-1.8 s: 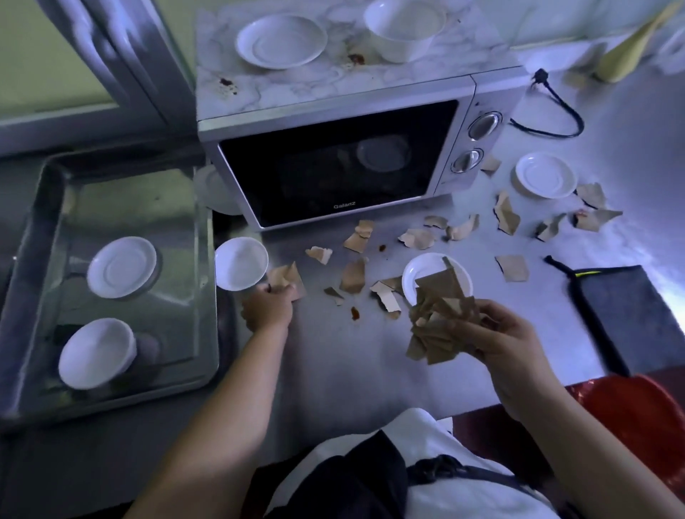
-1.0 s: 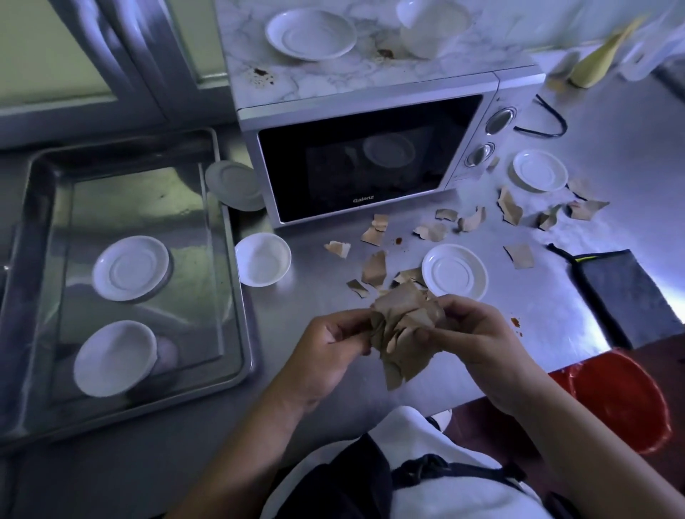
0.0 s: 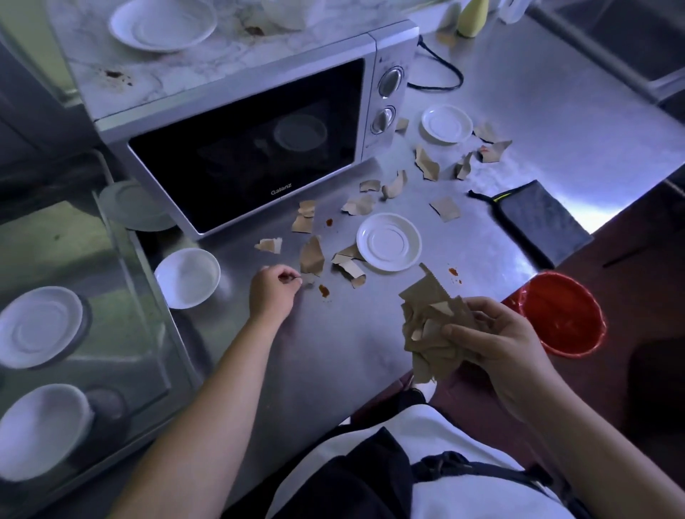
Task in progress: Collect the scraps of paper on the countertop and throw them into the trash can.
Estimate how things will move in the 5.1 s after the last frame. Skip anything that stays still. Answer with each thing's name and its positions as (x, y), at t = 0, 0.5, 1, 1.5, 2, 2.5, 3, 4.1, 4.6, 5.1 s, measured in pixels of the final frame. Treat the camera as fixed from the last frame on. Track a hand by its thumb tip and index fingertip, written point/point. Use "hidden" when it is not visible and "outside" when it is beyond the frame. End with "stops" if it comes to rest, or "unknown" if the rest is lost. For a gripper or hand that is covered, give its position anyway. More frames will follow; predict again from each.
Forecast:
large bunch of brown paper scraps: (433, 326) (429, 304) (418, 307) (426, 311) (465, 295) (493, 316) (449, 298) (464, 299) (477, 326) (420, 320)
leaf-shaped brown paper scrap: (311, 256) (311, 256) (311, 256) (311, 256) (314, 252) (312, 259) (396, 273) hidden hidden hidden
small pale paper scrap: (270, 245) (270, 245) (270, 245) (270, 245) (270, 245) (270, 245) (270, 245) (275, 242) (278, 262) (356, 294)
left hand: (299, 281)/(300, 281) (420, 320)/(417, 316) (421, 313)/(391, 319) (422, 310)/(410, 290) (319, 255)/(314, 244) (306, 245)/(307, 242) (399, 283)/(403, 268) (281, 241)/(268, 236) (281, 260)/(278, 256) (352, 302)/(348, 272)
right hand: (446, 332)/(445, 311) (433, 310)/(435, 292) (438, 311)/(419, 296) (436, 304)/(433, 293) (474, 295)/(480, 282) (501, 320)/(509, 306) (458, 294)/(460, 279) (472, 305)/(472, 284) (489, 330)/(486, 312) (434, 325)/(429, 307)

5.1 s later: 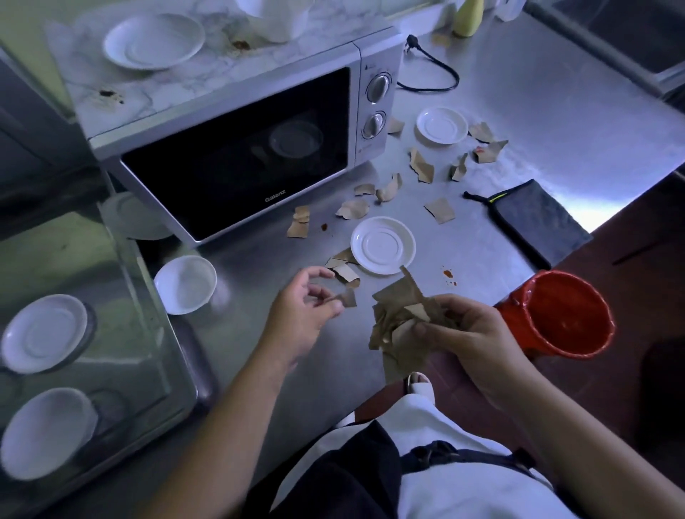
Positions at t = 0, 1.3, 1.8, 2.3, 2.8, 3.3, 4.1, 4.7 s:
large bunch of brown paper scraps: (402, 324) (431, 324) (462, 332) (462, 329) (460, 318) (543, 300) (576, 365) (539, 323)
folded white and brown paper scrap: (344, 269) (344, 269) (348, 271) (337, 266) (346, 255) (542, 259) (603, 300) hidden
left hand: (340, 306)/(335, 278) (343, 273)/(350, 280) (337, 266)/(336, 266) (331, 262)/(321, 256) (334, 255)/(331, 237) (529, 257)/(541, 234) (598, 293)/(596, 287) (576, 296)/(563, 289)
right hand: (416, 329)/(412, 311) (452, 332)/(446, 314) (491, 339)/(484, 320) (497, 333)/(489, 314) (496, 314)/(487, 304) (646, 279)/(637, 271) (648, 336)/(648, 337) (600, 319)/(603, 319)

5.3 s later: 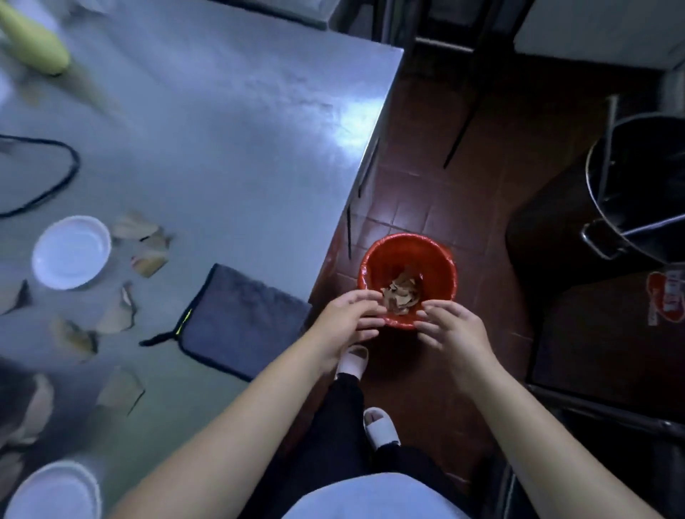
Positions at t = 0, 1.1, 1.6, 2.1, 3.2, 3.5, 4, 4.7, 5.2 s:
creased tan paper strip: outside outside outside outside (128, 421) (141, 389) (172, 364) hidden hidden
flat square paper scrap: (121, 392) (121, 392) (121, 392) (121, 392) (121, 392) (121, 392) (127, 392) (70, 437) hidden
small bunch of brown paper scraps: hidden hidden hidden hidden hidden hidden hidden (73, 443) (61, 492)
left hand: (371, 301)/(383, 297) outside outside outside (118, 420)/(113, 411) (107, 407)/(101, 397) (125, 394)/(106, 397) (52, 444)/(75, 421) outside
right hand: (427, 309)/(421, 304) outside outside outside (129, 416)/(119, 410) (152, 386)/(142, 382) (180, 358)/(177, 355) (85, 439)/(82, 432) (77, 487)/(79, 477)

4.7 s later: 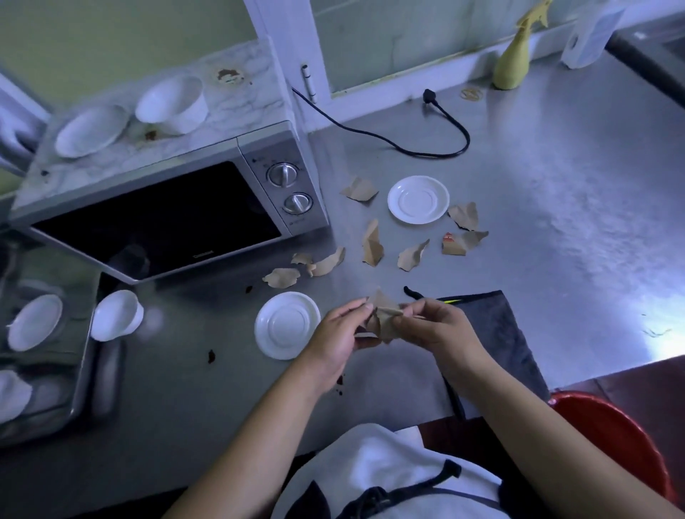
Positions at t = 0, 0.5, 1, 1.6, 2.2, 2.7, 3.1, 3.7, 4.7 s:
rounded pale paper scrap: (281, 277) (281, 277) (287, 276) (280, 272) (284, 352) hidden hidden hidden hidden
long curved paper scrap: (326, 263) (326, 263) (326, 263) (326, 263) (326, 263) (326, 263) (328, 263) (335, 262) (385, 275)
small bunch of brown paper scraps: (383, 319) (361, 337) (388, 380) (372, 408) (288, 368) (299, 365) (398, 330) (408, 305) (388, 292)
left hand: (369, 306)/(388, 307) (285, 308)/(293, 303) (287, 281)/(278, 267) (287, 267)/(274, 278) (276, 358)/(290, 335) (281, 350)/(301, 333) (309, 278)/(310, 266) (328, 282)/(325, 275) (299, 284)/(304, 273)
right hand: (394, 325)/(402, 322) (372, 346)/(372, 340) (399, 391)/(398, 382) (378, 423)/(385, 411) (297, 382)/(299, 379) (310, 367)/(319, 349) (409, 335)/(408, 324) (418, 307)/(414, 305) (396, 291)/(390, 286)

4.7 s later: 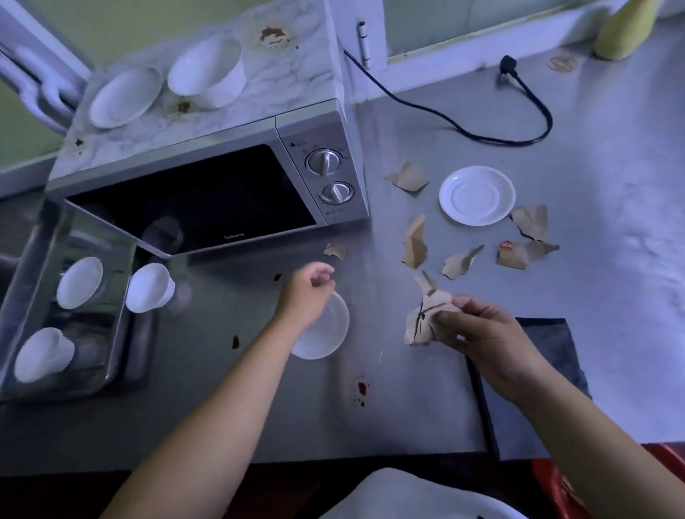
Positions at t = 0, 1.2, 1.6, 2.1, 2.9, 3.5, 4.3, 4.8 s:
long curved paper scrap: (427, 288) (406, 286) (464, 303) (559, 336) hidden hidden hidden hidden
long folded brown paper scrap: (414, 242) (414, 242) (414, 242) (415, 231) (476, 316) hidden hidden hidden
pointed curled paper scrap: (461, 262) (461, 262) (461, 262) (461, 262) (461, 262) (461, 262) (459, 264) (478, 273)
small bunch of brown paper scraps: (430, 317) (406, 315) (466, 333) (552, 363) (491, 331) (410, 394) (645, 502) outside
left hand: (330, 284)/(335, 272) (400, 309)/(409, 305) (413, 273)/(416, 272) (414, 248)/(407, 247) (457, 344)/(458, 327) (391, 418)/(395, 406) (448, 290)/(454, 269) (476, 276)/(475, 278)
right hand: (440, 318)/(433, 309) (417, 318)/(419, 307) (477, 336)/(476, 330) (557, 370)/(569, 365) (506, 343)/(500, 336) (418, 405)/(422, 377) (651, 517)/(662, 499) outside

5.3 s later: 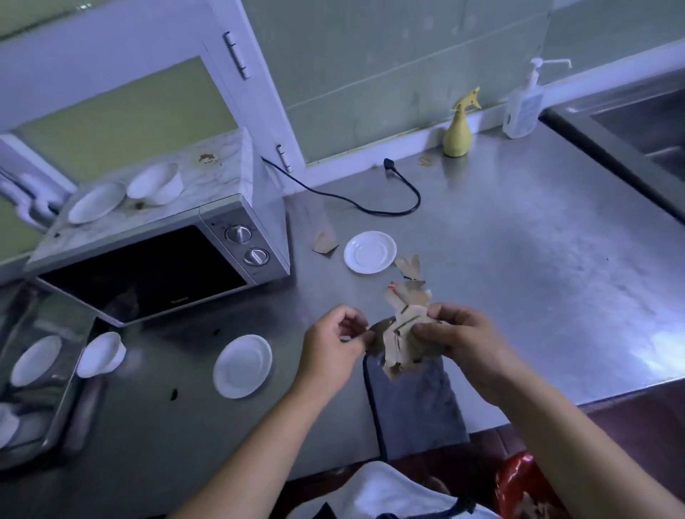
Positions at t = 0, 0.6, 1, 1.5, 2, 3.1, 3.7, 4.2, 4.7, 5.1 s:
brown paper scrap with red mark: (401, 289) (401, 289) (401, 289) (407, 292) (394, 304) (282, 357) hidden hidden hidden hidden
notched brown paper scrap: (408, 266) (408, 266) (408, 266) (408, 266) (408, 266) (408, 266) (408, 266) (405, 267) (369, 297) (318, 339)
small bunch of brown paper scraps: (405, 334) (443, 350) (504, 356) (558, 367) (456, 362) (289, 386) (315, 331) (317, 353) (315, 347) (308, 346)
left hand: (373, 336)/(366, 327) (426, 340)/(421, 332) (394, 304)/(386, 302) (396, 288)/(395, 293) (380, 316)/(375, 298) (277, 382)/(292, 365) (308, 335)/(310, 322) (311, 360)/(311, 343) (310, 353)/(309, 338) (307, 350)/(308, 333)
right hand: (414, 328)/(422, 324) (455, 354)/(460, 339) (514, 357)/(507, 351) (567, 368)/(571, 355) (463, 362)/(459, 352) (299, 380)/(309, 363) (391, 292)/(397, 287) (401, 260)/(417, 261) (375, 298)/(379, 295) (323, 340)/(325, 331)

